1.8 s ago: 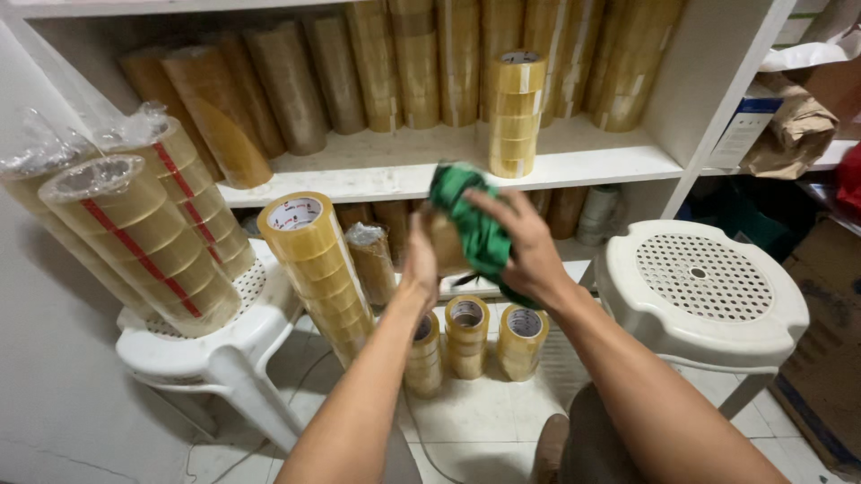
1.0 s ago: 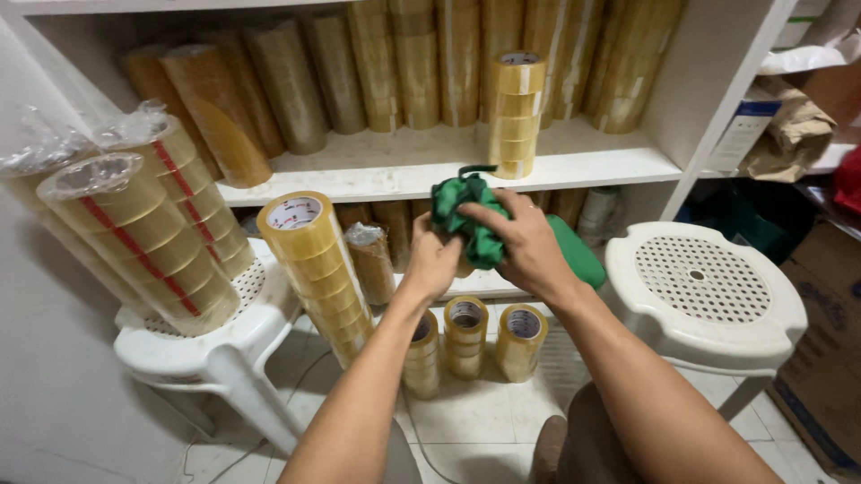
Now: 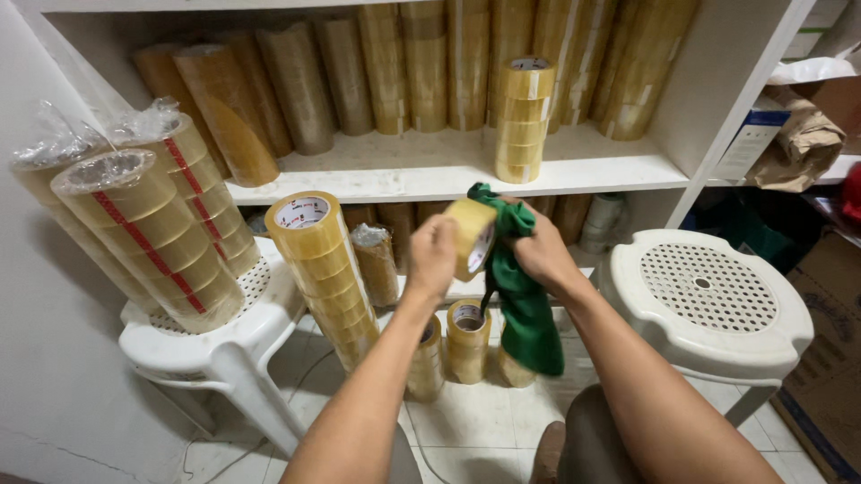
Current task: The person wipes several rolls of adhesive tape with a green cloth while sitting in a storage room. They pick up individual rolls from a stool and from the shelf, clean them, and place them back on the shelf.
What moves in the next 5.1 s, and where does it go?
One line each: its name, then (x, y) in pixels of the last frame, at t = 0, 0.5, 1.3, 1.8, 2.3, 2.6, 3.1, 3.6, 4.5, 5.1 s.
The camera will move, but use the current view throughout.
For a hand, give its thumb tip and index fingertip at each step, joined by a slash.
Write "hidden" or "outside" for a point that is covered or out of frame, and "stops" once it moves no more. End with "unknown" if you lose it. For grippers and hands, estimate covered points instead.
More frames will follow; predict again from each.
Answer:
green cloth: (518, 276) (506, 308) (467, 220) (488, 256) (499, 281) (502, 306) (498, 260) (505, 271) (512, 289) (506, 282)
roll of clear yellowish tape: (468, 238) (416, 218) (432, 224) (439, 223) (413, 215) (431, 212) (447, 217) (448, 222) (451, 233) (472, 223)
left hand: (457, 230)/(470, 238) (412, 205)/(416, 206) (451, 206)/(451, 210) (416, 207)/(427, 207) (382, 208)/(390, 207) (388, 202)/(420, 215) (451, 213)/(438, 215) (448, 202)/(445, 215) (455, 212)/(446, 232) (501, 237)/(473, 189)
right hand: (502, 244)/(490, 203) (493, 275)/(463, 227) (480, 244)/(463, 198) (496, 246)/(479, 197) (503, 265)/(466, 219) (481, 248)/(484, 247) (496, 232)/(494, 196) (502, 234)/(495, 207) (504, 257)/(486, 223) (487, 245)/(498, 216)

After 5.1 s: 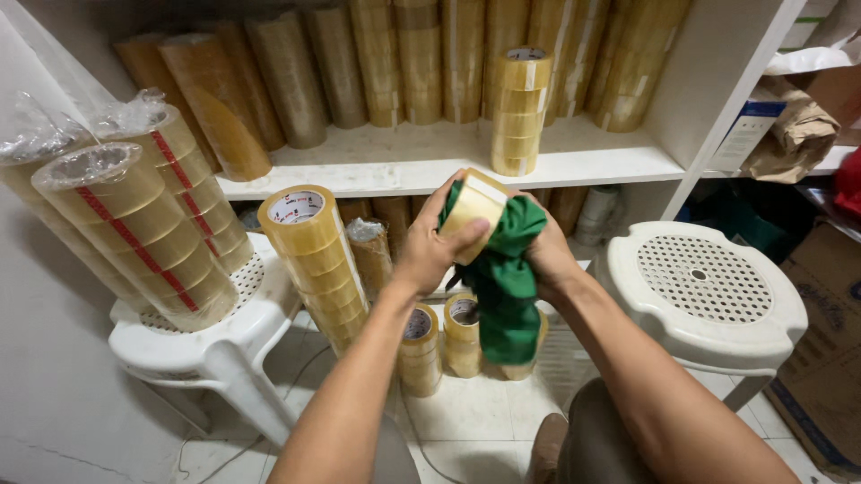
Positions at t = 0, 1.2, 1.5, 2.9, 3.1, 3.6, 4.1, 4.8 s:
green cloth: (506, 276) (549, 260) (635, 266) (640, 265) (640, 263) (640, 265) stops
roll of clear yellowish tape: (472, 216) (481, 172) (471, 100) (533, 38) stops
left hand: (501, 230)/(473, 182) (477, 193)/(457, 181) (482, 128)/(455, 128) (549, 60)/(518, 50) (554, 79)/(484, 52) (546, 89)/(496, 80) (547, 92)/(480, 87) (545, 107)/(491, 93)
right hand: (487, 239)/(498, 209) (558, 248)/(554, 165) (643, 232)/(662, 199) (642, 263)/(659, 238) stops

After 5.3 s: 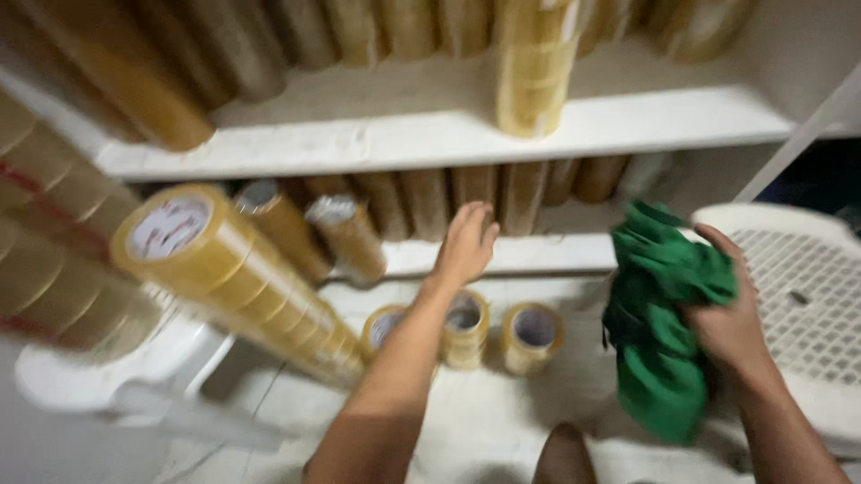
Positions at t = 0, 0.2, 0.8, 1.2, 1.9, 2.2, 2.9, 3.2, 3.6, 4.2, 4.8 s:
green cloth: (662, 312) (552, 326) (518, 308) (487, 263) (510, 242) (582, 255) (601, 260) (564, 247) (544, 258) (441, 253) (509, 299)
roll of clear yellowish tape: (464, 316) (461, 313) (460, 267) (398, 226) (467, 256) (534, 258) (555, 264) (521, 258) (488, 253) (469, 249) (451, 245)
left hand: (501, 227)/(496, 208) (493, 301)/(486, 294) (474, 307)/(476, 290) (444, 274)/(445, 253) (473, 300)/(462, 262) (539, 302)/(526, 262) (552, 310)/(539, 269) (524, 307)/(507, 266) (503, 304)/(478, 262) (439, 284)/(435, 256) (471, 300)/(446, 253)
right hand: (676, 301)/(701, 238) (560, 327)/(544, 261) (519, 321)/(516, 257) (479, 256)/(472, 203) (511, 282)/(518, 191) (579, 277)/(596, 195) (617, 304)/(617, 209) (585, 304)/(582, 201) (533, 280)/(550, 175) (466, 288)/(424, 224) (455, 287)/(497, 172)

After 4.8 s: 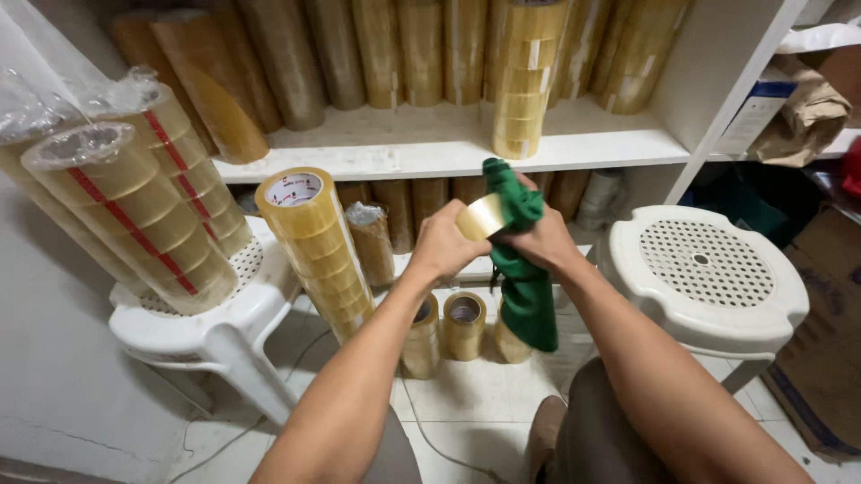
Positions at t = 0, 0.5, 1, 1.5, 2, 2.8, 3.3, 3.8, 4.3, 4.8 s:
green cloth: (519, 253) (477, 226) (510, 240) (476, 219) (487, 219) (488, 214) (482, 210) (497, 211) (513, 277) (473, 216)
roll of clear yellowish tape: (480, 219) (477, 222) (474, 226) (467, 227) (460, 228) (461, 227) (465, 221) (470, 215) (479, 205) (478, 209)
left hand: (494, 254)/(474, 228) (483, 263)/(475, 256) (487, 262)/(470, 237) (468, 254)/(466, 235) (472, 256)/(465, 228) (475, 255)/(469, 230) (480, 253)/(475, 236) (473, 248)/(467, 226) (479, 243)/(468, 214) (463, 253)/(460, 214)
right hand: (485, 244)/(509, 174) (489, 257)/(466, 206) (509, 252)/(502, 186) (502, 261)/(470, 197) (503, 262)/(486, 190) (499, 255)/(489, 194) (491, 253)/(480, 195) (514, 248)/(498, 185) (483, 232)/(504, 203) (505, 250)/(483, 201)

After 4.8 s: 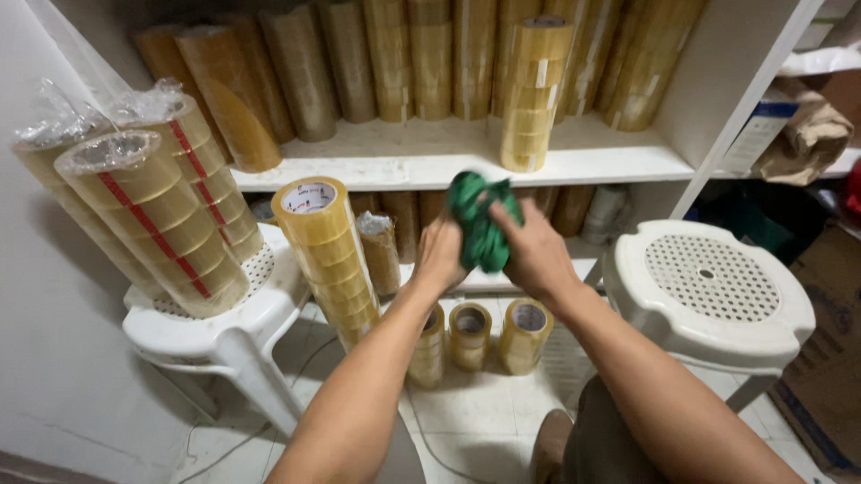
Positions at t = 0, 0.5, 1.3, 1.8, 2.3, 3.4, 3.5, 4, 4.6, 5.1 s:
green cloth: (480, 225) (513, 222) (526, 247) (495, 222) (519, 218) (497, 205) (505, 212) (514, 232) (511, 222) (525, 263)
roll of clear yellowish tape: (485, 218) (484, 222) (488, 221) (487, 221) (487, 222) (472, 229) (474, 225) (475, 223) (474, 220) (468, 218)
left hand: (470, 262)/(467, 223) (493, 262)/(480, 231) (492, 254)/(478, 224) (485, 255)/(480, 226) (490, 259)/(478, 227) (490, 258)/(475, 231) (492, 259)/(478, 225) (492, 256)/(473, 227) (490, 259)/(475, 220) (487, 205)/(463, 214)
right hand: (511, 259)/(490, 210) (511, 238)/(504, 174) (498, 244)/(512, 173) (515, 261)/(487, 200) (521, 246)/(516, 180) (501, 242)/(498, 189) (504, 240)/(509, 183) (519, 254)/(505, 185) (513, 247)/(511, 182) (516, 233)/(528, 186)

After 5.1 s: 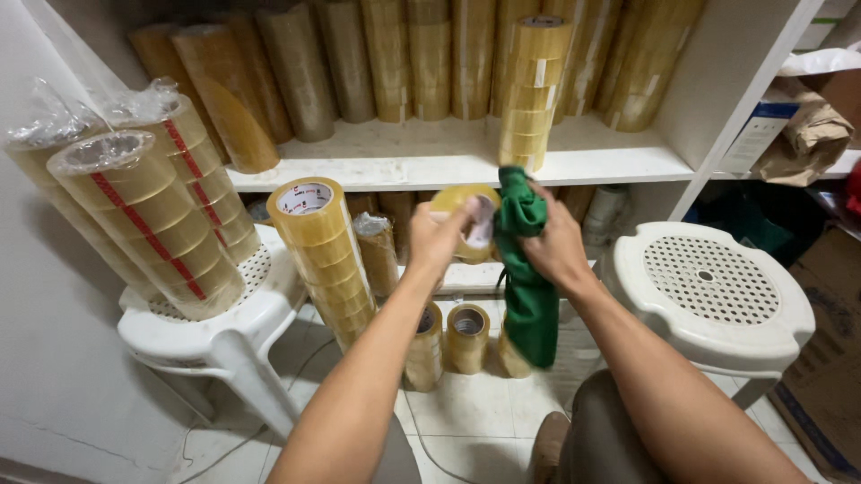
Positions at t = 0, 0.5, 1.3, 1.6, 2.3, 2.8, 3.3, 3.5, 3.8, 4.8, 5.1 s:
green cloth: (525, 266) (509, 275) (516, 253) (496, 263) (508, 266) (500, 255) (503, 254) (505, 259) stops
roll of clear yellowish tape: (467, 221) (472, 196) (508, 188) (493, 186) (509, 186) (505, 180) (502, 186) (504, 181) (496, 186) (514, 179) (500, 186)
left hand: (486, 207)/(463, 217) (497, 209)/(463, 189) (473, 195)/(461, 178) (497, 195)/(464, 168) (483, 215)/(464, 187) (477, 197)/(479, 202) (484, 167)/(484, 190) (466, 193)/(480, 210) (515, 212)/(487, 230) (499, 199)/(498, 193) (470, 198)/(467, 202)
right hand: (515, 236)/(527, 188) (498, 228)/(524, 192) (518, 226)/(533, 203) (507, 230)/(520, 208) (516, 228)/(522, 211) (509, 228)/(510, 212) (512, 233)/(510, 219) (518, 230)/(514, 216) (512, 215)/(511, 206) (517, 213)/(518, 193) (513, 228)/(513, 226)

